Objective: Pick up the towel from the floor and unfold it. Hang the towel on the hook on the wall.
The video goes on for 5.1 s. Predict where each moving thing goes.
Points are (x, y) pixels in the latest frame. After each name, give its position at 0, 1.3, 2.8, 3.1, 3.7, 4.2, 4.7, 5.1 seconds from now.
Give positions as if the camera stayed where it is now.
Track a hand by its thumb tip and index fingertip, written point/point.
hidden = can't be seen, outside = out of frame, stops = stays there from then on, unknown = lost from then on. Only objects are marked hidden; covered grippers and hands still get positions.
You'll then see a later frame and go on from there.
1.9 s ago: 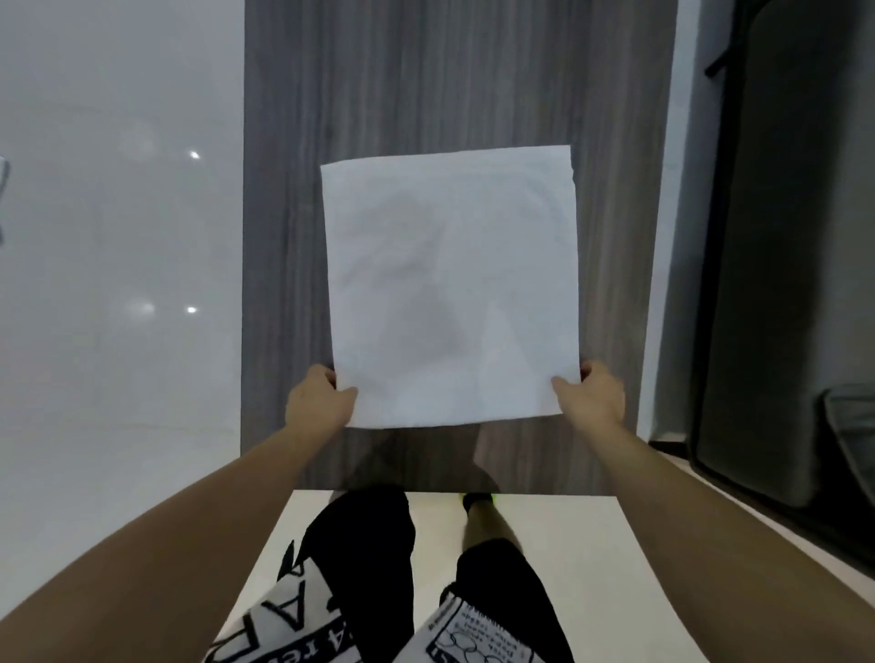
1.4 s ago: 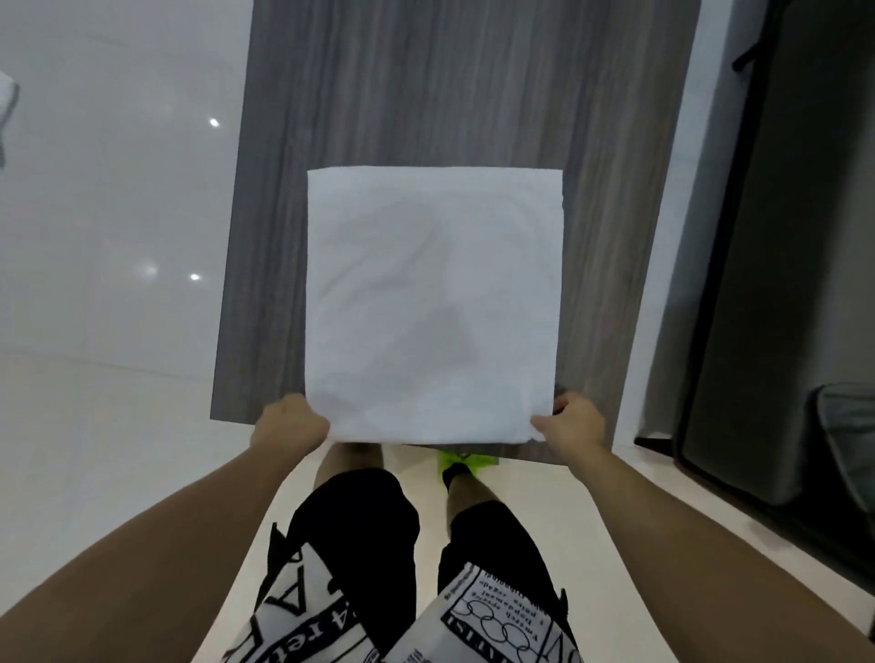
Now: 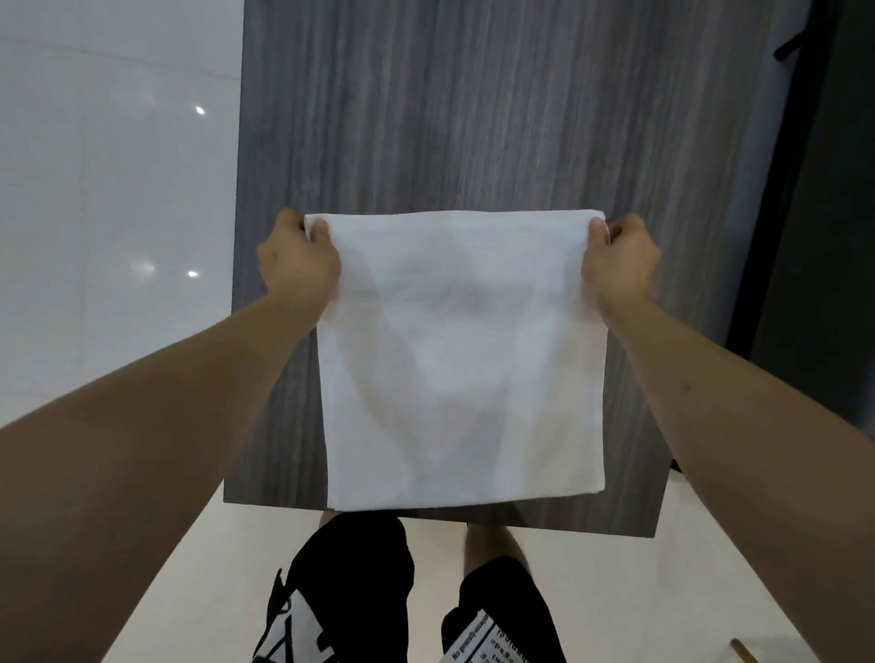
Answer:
white towel: (462, 358) (458, 342) hidden hidden outside outside outside outside
left hand: (308, 219)/(303, 227) (425, 528)/(435, 513) unknown
right hand: (607, 217)/(607, 235) (504, 532)/(477, 485) unknown

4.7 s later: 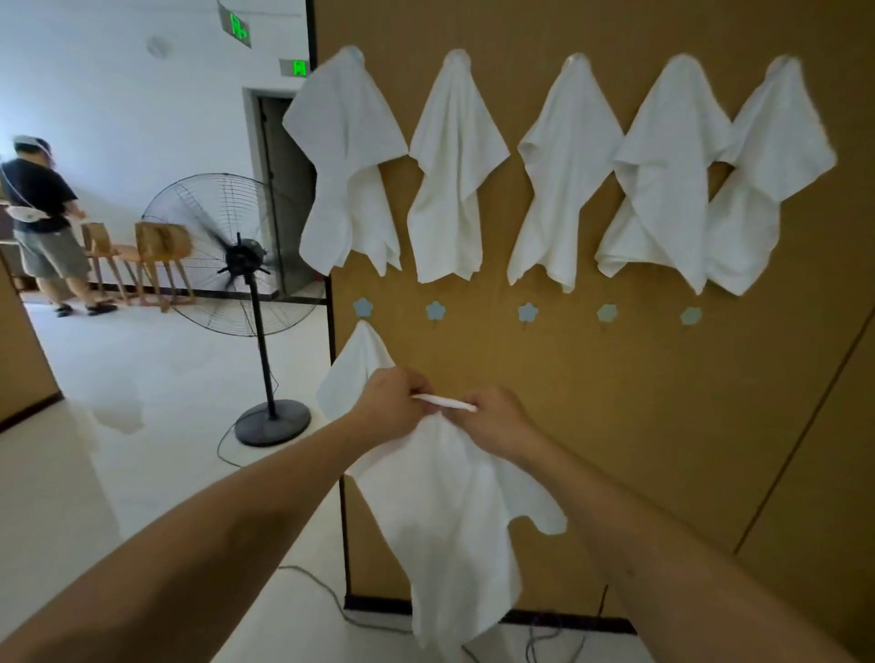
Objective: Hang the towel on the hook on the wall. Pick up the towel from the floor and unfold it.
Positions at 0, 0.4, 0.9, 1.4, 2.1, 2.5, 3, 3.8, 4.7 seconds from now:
white towel: (451, 513) (434, 445) (433, 404) (423, 429) (435, 422) (444, 407) (444, 407) hidden hidden
left hand: (433, 401)/(433, 408) (429, 338)/(425, 352) (424, 321)/(421, 322) (428, 327)/(427, 333) (426, 370)/(424, 366) (443, 381)/(456, 368) (641, 662)/(684, 655) unknown
right hand: (443, 406)/(462, 429) (445, 350)/(469, 359) (445, 319)/(453, 333) (440, 340)/(441, 345) (444, 382)/(445, 395) (459, 409)/(475, 403) outside unknown

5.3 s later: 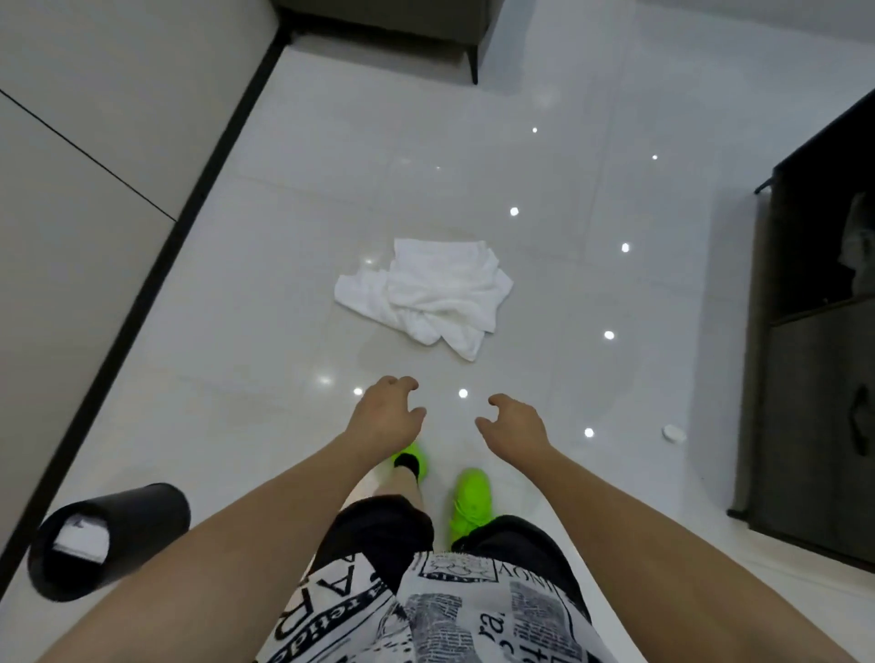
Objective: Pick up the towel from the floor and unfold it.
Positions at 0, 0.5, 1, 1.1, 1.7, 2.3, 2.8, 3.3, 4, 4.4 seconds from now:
white towel: (443, 282) (443, 282) (443, 282) (443, 282) (446, 267) (526, 181) (522, 6) (837, 59) outside hidden
left hand: (420, 408)/(412, 385) (425, 276)/(419, 269) (448, 286)/(440, 285) (458, 292)/(450, 291) (469, 298)/(463, 298) (494, 159)/(480, 152) outside outside unknown
right hand: (479, 417)/(493, 399) (482, 308)/(496, 305) (496, 284)/(503, 283) (499, 287)/(506, 289) (480, 295)/(483, 298) (491, 124)/(516, 118) outside outside unknown

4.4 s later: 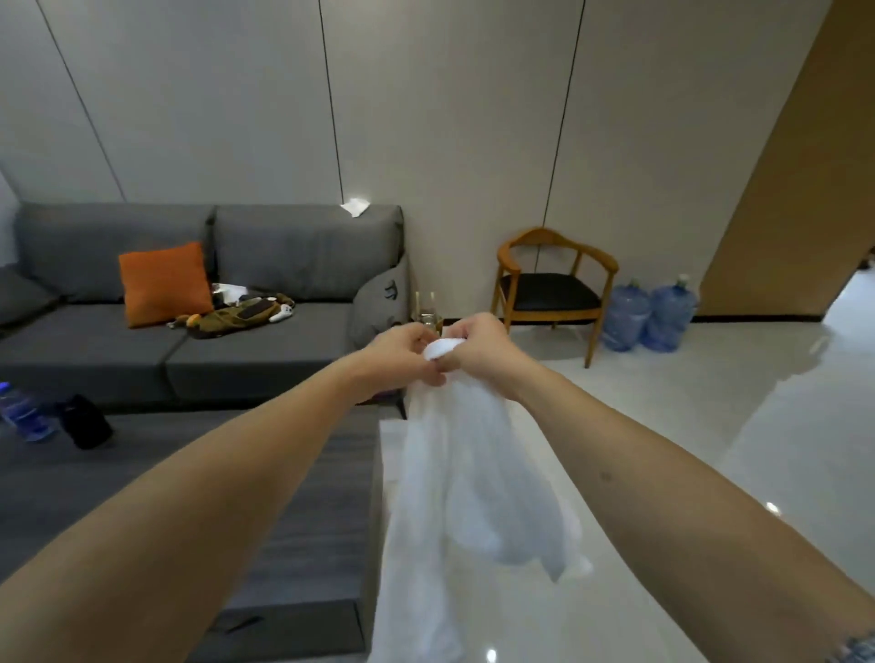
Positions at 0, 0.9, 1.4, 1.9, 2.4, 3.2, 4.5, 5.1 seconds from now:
white towel: (458, 485) (437, 279) (367, 277) (226, 282) (93, 316) (29, 306) (325, 426) (288, 471)
left hand: (436, 381)/(443, 351) (413, 223)/(417, 220) (327, 201)/(327, 207) (126, 199)/(132, 213) outside outside (290, 451)/(299, 459) (209, 497)/(206, 507)
right hand: (427, 369)/(435, 354) (429, 236)/(433, 239) (333, 216)/(334, 221) (206, 217)/(218, 223) (120, 219)/(129, 224) (20, 166)/(27, 175) (326, 355)/(330, 359) (256, 410)/(254, 411)

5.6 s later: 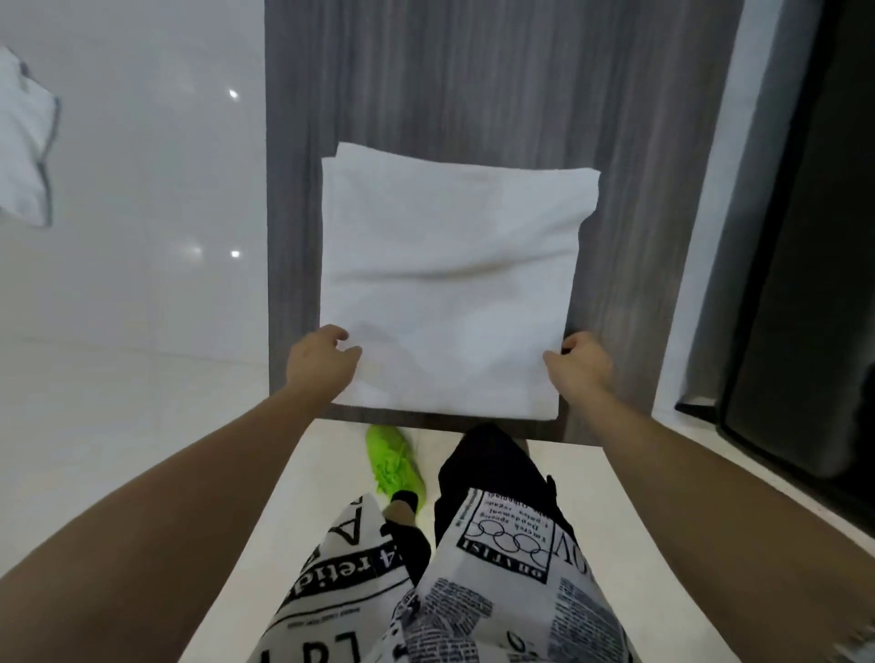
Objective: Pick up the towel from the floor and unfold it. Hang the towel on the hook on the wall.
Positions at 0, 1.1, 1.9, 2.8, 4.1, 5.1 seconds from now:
white towel: (451, 287) (429, 343) (433, 319) (444, 276) hidden hidden
left hand: (356, 346)/(345, 336) (315, 441)/(316, 423) (390, 385)/(383, 340) (430, 421)/(423, 361) unknown
right hand: (551, 352)/(563, 348) (503, 462)/(529, 435) (437, 382)/(461, 348) (426, 424)/(453, 349) unknown

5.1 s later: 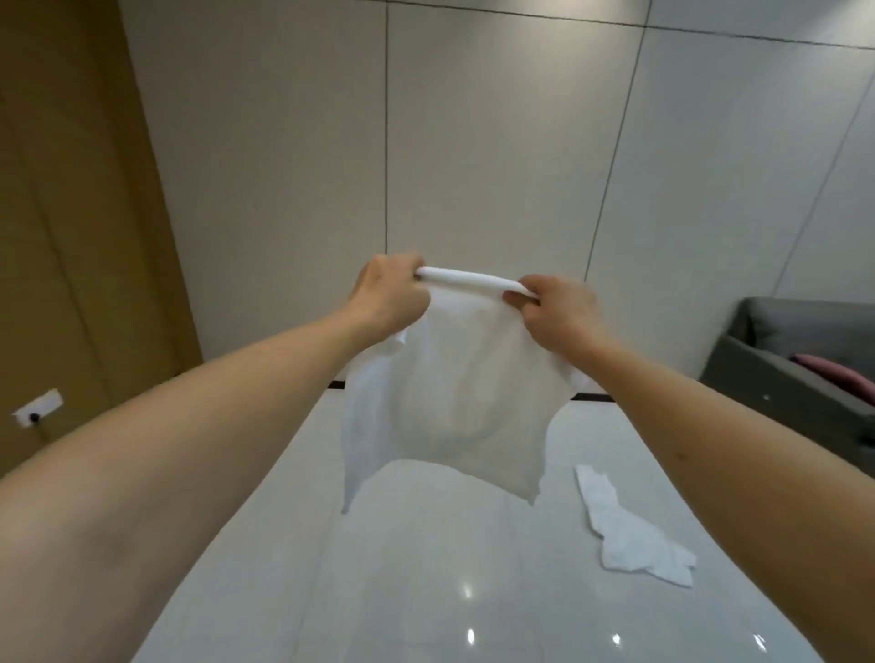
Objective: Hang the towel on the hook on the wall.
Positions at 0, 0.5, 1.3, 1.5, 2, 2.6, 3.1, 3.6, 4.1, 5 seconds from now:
white towel: (458, 383) (207, 370) outside outside outside outside outside outside outside outside
left hand: (405, 282)/(410, 290) (172, 249)/(148, 267) outside outside outside outside outside outside outside outside
right hand: (514, 290)/(525, 308) (214, 258)/(212, 268) outside outside outside outside outside outside outside outside

